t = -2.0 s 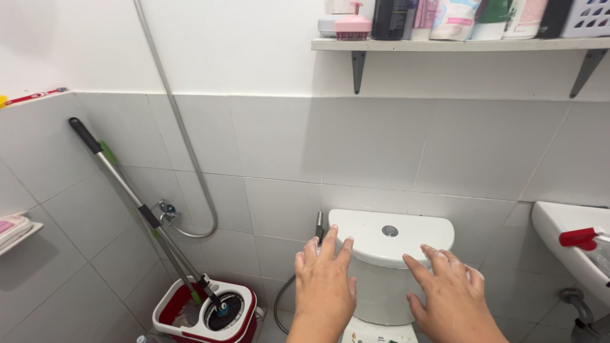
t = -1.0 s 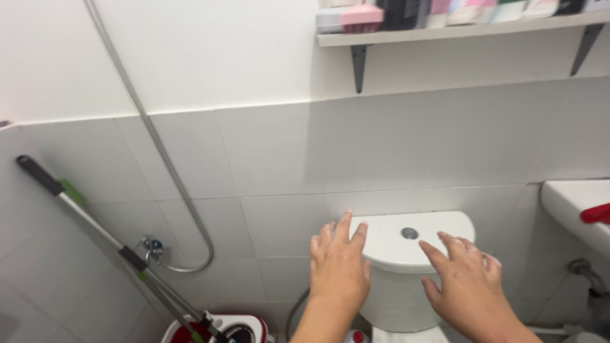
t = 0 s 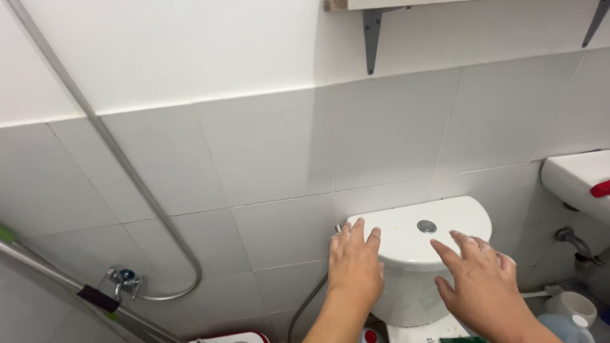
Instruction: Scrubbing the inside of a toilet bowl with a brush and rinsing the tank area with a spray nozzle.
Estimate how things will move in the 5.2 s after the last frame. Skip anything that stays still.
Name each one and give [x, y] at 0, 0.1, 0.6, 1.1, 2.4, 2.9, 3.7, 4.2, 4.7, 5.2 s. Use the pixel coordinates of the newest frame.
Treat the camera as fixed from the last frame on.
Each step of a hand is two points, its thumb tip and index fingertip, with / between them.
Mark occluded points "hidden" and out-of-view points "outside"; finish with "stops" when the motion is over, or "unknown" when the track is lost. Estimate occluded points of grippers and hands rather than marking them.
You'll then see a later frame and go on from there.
metal bidet spray nozzle with hose: [338, 229] [338, 229] [338, 229] [338, 229] [338, 229] [356, 249] [367, 230] [386, 241] [401, 242] [404, 236]
left hand: [379, 262]/[374, 225] [377, 260]/[372, 226] [354, 267]/[351, 238] [342, 261]/[344, 240] [356, 265]/[345, 248] [365, 262]/[359, 258] [385, 238]/[376, 247] [404, 244]/[396, 272] [417, 244]/[409, 271] [421, 238]/[413, 265]
right hand: [439, 279]/[434, 237] [437, 279]/[432, 237] [417, 283]/[415, 246] [397, 282]/[399, 249] [393, 292]/[394, 253] [387, 293]/[389, 254] [385, 277]/[391, 274] [412, 246]/[407, 245] [409, 237]/[405, 238] [403, 232]/[412, 248]

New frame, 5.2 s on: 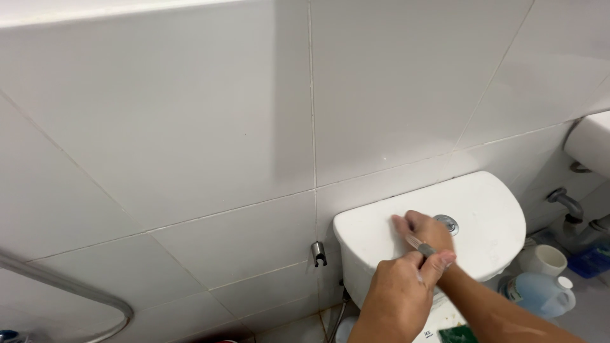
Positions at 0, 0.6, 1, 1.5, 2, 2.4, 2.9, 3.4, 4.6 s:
metal bidet spray nozzle with hose: [426, 252] [427, 250] [425, 251] [424, 255] [425, 258] [426, 253] [429, 239] [446, 267] [385, 300]
left hand: [449, 250]/[430, 284] [448, 250]/[428, 277] [445, 249]/[429, 281] [445, 251]/[425, 281] [445, 255]/[428, 282] [449, 252]/[429, 279] [454, 229]/[438, 253] [433, 199]/[440, 220] [381, 201]/[391, 207]
right hand: [398, 218]/[410, 239] [380, 232]/[385, 206] [391, 247]/[386, 215] [389, 239]/[402, 209] [396, 245]/[419, 218] [398, 242]/[406, 215] [440, 227]/[407, 229] [457, 227]/[430, 241] [381, 271]/[367, 290]

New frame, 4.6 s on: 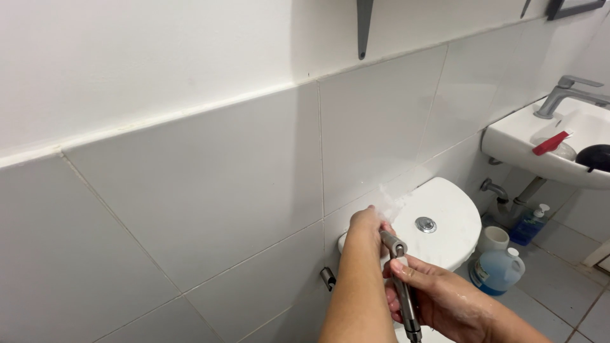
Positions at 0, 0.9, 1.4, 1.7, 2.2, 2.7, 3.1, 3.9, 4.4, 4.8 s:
metal bidet spray nozzle with hose: [401, 276] [402, 272] [394, 271] [392, 270] [386, 266] [368, 268] [360, 244] [371, 265] [395, 263] [402, 269]
left hand: [370, 209]/[378, 212] [367, 227]/[373, 225] [368, 232]/[377, 229] [371, 229]/[379, 224] [377, 224]/[385, 224] [368, 229]/[368, 257] [355, 241]/[346, 267] [370, 266]/[365, 295] [394, 260]/[388, 297] [405, 270]/[397, 306]
right hand: [392, 256]/[385, 275] [396, 264]/[389, 281] [384, 263]/[372, 272] [384, 262]/[374, 270] [376, 247]/[371, 262] [365, 245]/[356, 259] [354, 236]/[346, 268] [358, 278]/[349, 248] [369, 254]/[361, 232] [389, 260]/[376, 237]

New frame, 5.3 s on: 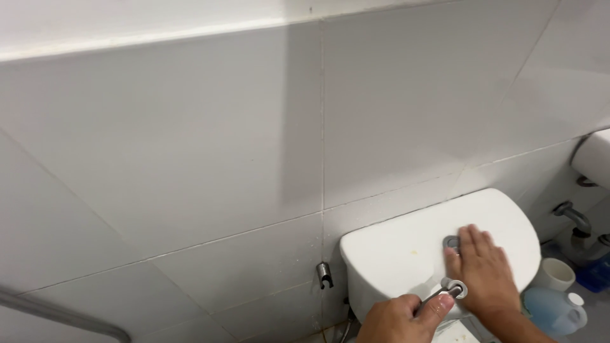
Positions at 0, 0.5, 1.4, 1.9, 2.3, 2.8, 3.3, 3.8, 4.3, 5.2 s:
metal bidet spray nozzle with hose: [445, 293] [458, 265] [333, 251] [344, 255] [346, 249] [347, 257] [353, 263] [368, 265] [392, 267] [417, 254]
left hand: [446, 294]/[422, 331] [461, 269]/[438, 301] [327, 256]/[320, 295] [339, 259]/[324, 297] [344, 249]/[329, 291] [340, 260]/[328, 297] [347, 267]/[330, 304] [361, 267]/[353, 286] [387, 271]/[374, 301] [415, 257]/[397, 295]
right hand: [449, 250]/[465, 228] [404, 272]/[391, 239] [341, 252]/[341, 225] [338, 249]/[332, 234] [355, 230]/[361, 224] [353, 233]/[362, 240] [347, 246]/[354, 231] [337, 270]/[342, 236] [384, 237]/[383, 225] [410, 225]/[420, 205]

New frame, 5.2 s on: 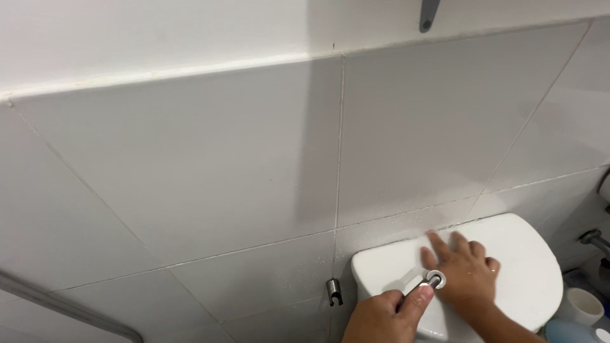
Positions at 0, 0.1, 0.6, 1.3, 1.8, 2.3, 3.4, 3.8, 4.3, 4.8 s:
metal bidet spray nozzle with hose: [428, 283] [433, 282] [457, 265] [501, 252] [544, 229] [556, 236] [569, 259] [552, 280] [534, 301] [460, 295]
left hand: [426, 286]/[407, 323] [429, 284]/[410, 323] [454, 269]/[432, 305] [500, 256]/[476, 290] [544, 232]/[514, 263] [556, 239]/[523, 271] [568, 262]/[538, 296] [552, 284]/[523, 315] [536, 303]/[502, 338] [460, 298]/[433, 332]
right hand: [424, 252]/[435, 231] [426, 252]/[446, 232] [430, 242]/[453, 229] [470, 242]/[470, 225] [495, 220]/[509, 205] [521, 211]/[532, 203] [532, 253]/[548, 227] [516, 270]/[524, 244] [490, 301]/[482, 275] [476, 324]/[469, 285]

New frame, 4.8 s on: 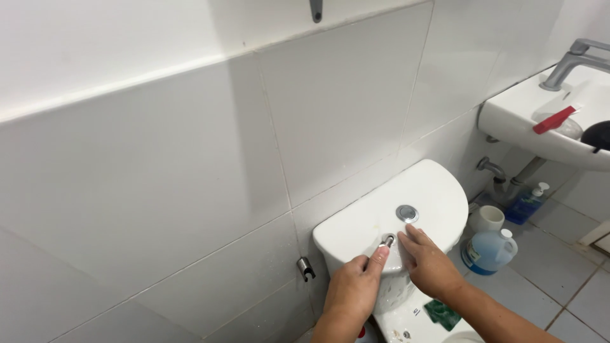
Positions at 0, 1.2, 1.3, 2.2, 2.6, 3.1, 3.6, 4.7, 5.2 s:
metal bidet spray nozzle with hose: [386, 244] [326, 270] [321, 269] [289, 268] [282, 297] [301, 286] [322, 292] [337, 286] [322, 275]
left hand: [385, 246]/[374, 281] [316, 278]/[319, 311] [311, 278]/[316, 315] [263, 265]/[291, 265] [289, 234]/[291, 236] [291, 207]/[294, 205] [305, 220]/[306, 224] [324, 230]/[330, 228] [313, 222]/[326, 227]
right hand: [411, 263]/[400, 233] [334, 280]/[329, 283] [331, 280]/[327, 279] [282, 253]/[277, 269] [271, 285]/[270, 299] [292, 277]/[290, 291] [321, 295]/[315, 308] [327, 267]/[327, 286] [310, 256]/[310, 278]

